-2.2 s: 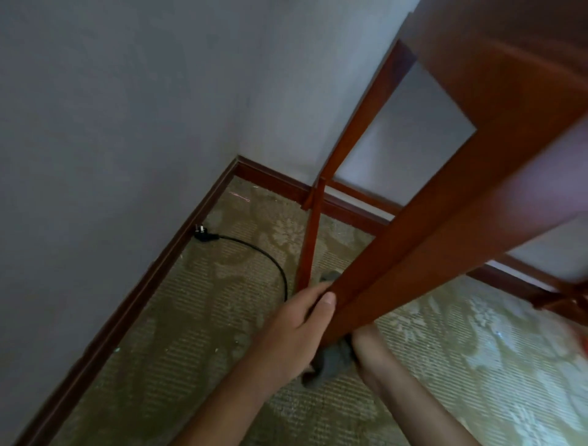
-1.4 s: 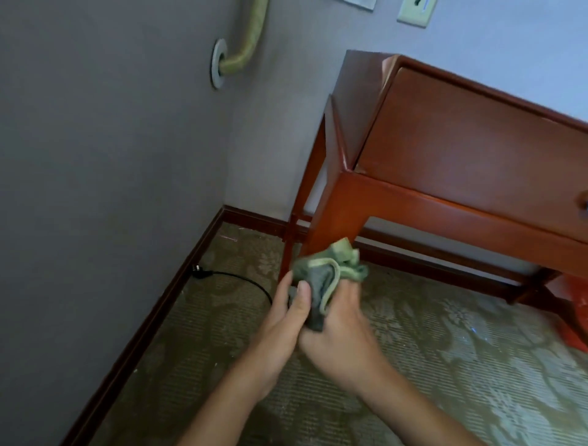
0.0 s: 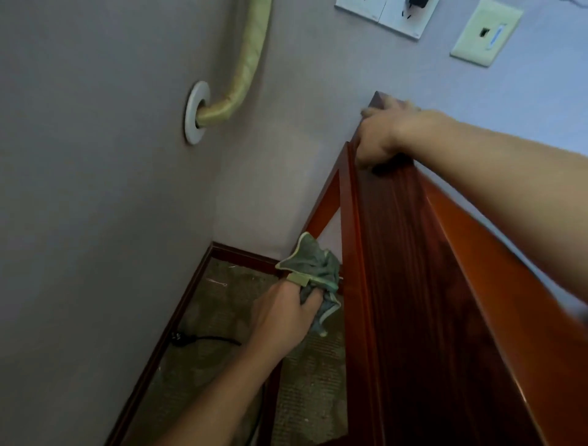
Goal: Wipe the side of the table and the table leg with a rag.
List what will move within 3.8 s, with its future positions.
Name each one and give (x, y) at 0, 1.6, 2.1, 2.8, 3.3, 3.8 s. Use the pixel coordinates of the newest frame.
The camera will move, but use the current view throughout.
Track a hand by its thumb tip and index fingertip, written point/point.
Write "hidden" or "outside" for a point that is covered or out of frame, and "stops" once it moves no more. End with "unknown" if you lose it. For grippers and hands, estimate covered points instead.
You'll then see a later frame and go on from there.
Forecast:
green rag with light trim: (312, 274) (306, 223) (304, 261) (302, 335) (427, 300) hidden
left hand: (319, 285)/(311, 298) (308, 232)/(305, 233) unknown

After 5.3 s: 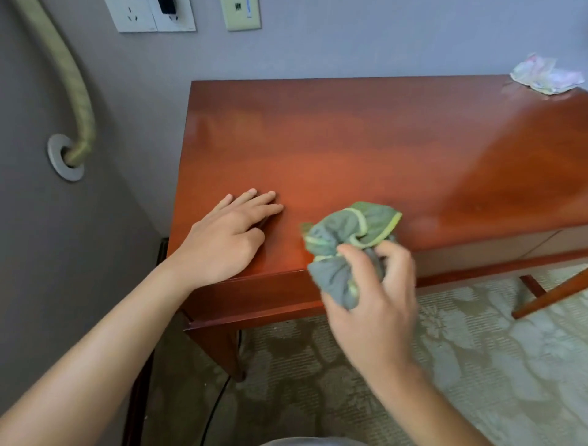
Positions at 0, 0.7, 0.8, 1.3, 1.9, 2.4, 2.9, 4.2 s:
green rag with light trim: (347, 243) (401, 251) (389, 252) (370, 273) (315, 290) (270, 320) (216, 327) (453, 255)
left hand: (257, 227)/(284, 202) (259, 240)/(278, 213) (247, 240)/(273, 220) (224, 232)/(261, 231) (239, 249)/(269, 232) (255, 254)/(281, 231) (247, 254)/(278, 232) (363, 203)/(357, 185)
right hand: (334, 274)/(346, 251) (383, 261)/(401, 259) (358, 263)/(383, 264) (340, 293)/(359, 281) (301, 303)/(315, 286) (261, 345)/(271, 322) (203, 352)/(220, 327) (427, 234)/(418, 217)

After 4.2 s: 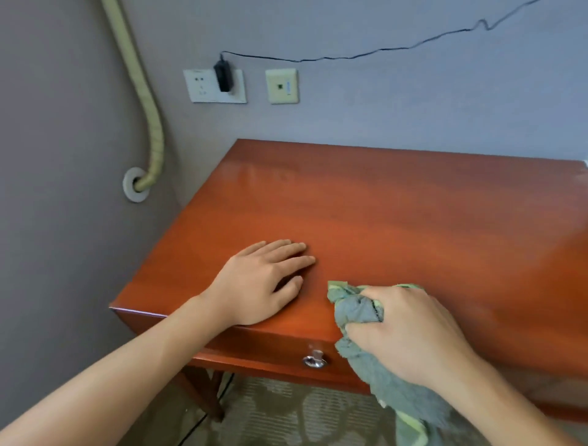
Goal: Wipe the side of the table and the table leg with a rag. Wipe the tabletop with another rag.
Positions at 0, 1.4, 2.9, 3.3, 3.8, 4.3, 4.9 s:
green rag with light trim: (377, 359) (252, 166) hidden outside outside outside outside
left hand: (302, 276)/(315, 255) (214, 236)/(223, 218) outside outside outside outside outside
right hand: (350, 326)/(357, 305) (229, 196)/(245, 184) unknown

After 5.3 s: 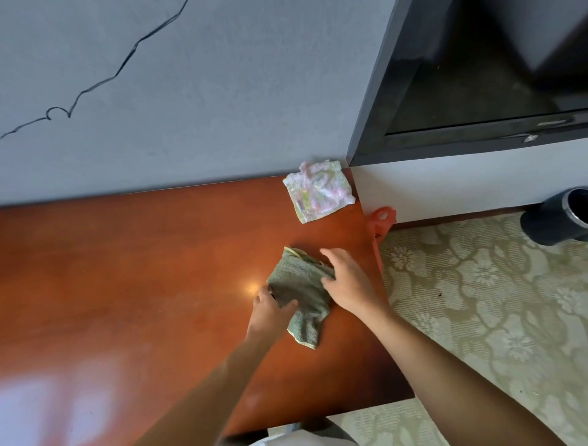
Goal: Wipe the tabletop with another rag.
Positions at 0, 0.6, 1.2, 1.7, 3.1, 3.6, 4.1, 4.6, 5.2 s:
green rag with light trim: (301, 290) (334, 247) (320, 239) (276, 206) (324, 189) stops
white and pink patterned rag: (319, 190) (319, 190) (316, 183) (341, 193) (331, 239) (328, 265) (352, 283) (321, 347) (370, 344)
left hand: (293, 303)/(270, 289) (328, 266)/(314, 233) (295, 252)/(309, 223) (285, 228)/(281, 194) (292, 268)/(281, 243) (291, 269)/(282, 245) (282, 272)/(287, 252) (293, 293)/(285, 266) (283, 331)/(276, 300)
right hand: (324, 278)/(324, 246) (343, 244)/(356, 232) (324, 185)/(333, 169) (312, 193)/(326, 171) (322, 242)/(324, 228) (319, 269)/(319, 253) (347, 288)/(349, 272) (314, 354)/(314, 332) (357, 344)/(373, 329)

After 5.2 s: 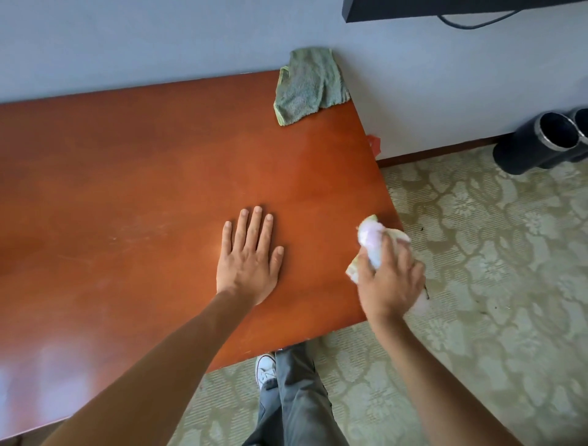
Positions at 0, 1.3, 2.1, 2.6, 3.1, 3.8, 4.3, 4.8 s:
white and pink patterned rag: (379, 250) (344, 193) (276, 167) (262, 160) (256, 107) (236, 109) (252, 104) (256, 112)
left hand: (277, 246)/(265, 214) (279, 265)/(266, 229) (278, 268)/(265, 232) (230, 190)/(224, 171) (212, 147)/(206, 120) (214, 147)/(188, 114) (268, 109)/(264, 85) (259, 115)/(268, 91)
right hand: (364, 252)/(380, 234) (329, 192)/(337, 173) (267, 172)/(264, 153) (253, 167)/(251, 147) (243, 101)/(254, 91) (289, 116)/(282, 113) (284, 145)/(294, 127) (284, 144)/(294, 125)

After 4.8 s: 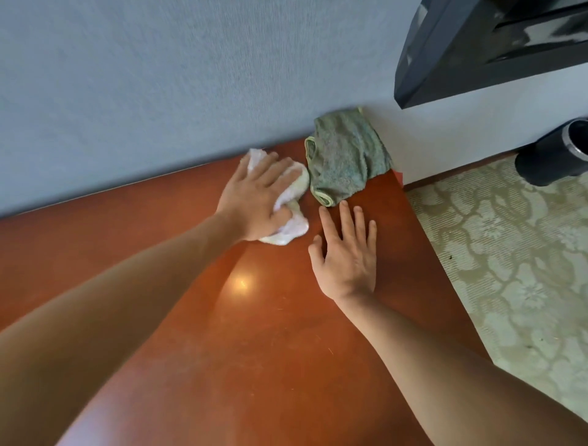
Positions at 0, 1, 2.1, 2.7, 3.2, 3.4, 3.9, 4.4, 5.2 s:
white and pink patterned rag: (280, 197) (298, 292) (303, 328) (305, 359) (305, 355) (305, 354) (331, 391) (290, 375) (322, 395)
left hand: (287, 206)/(292, 169) (313, 312)/(306, 262) (331, 336)/(296, 294) (318, 377)/(301, 323) (324, 370)/(296, 325) (326, 369)/(300, 323) (343, 408)/(328, 354) (315, 391)/(290, 341) (350, 408)/(321, 356)
right hand: (319, 237)/(327, 209) (339, 262)/(346, 230) (339, 264)/(344, 231) (339, 264)/(344, 230) (364, 343)/(368, 298) (366, 350)/(371, 305) stops

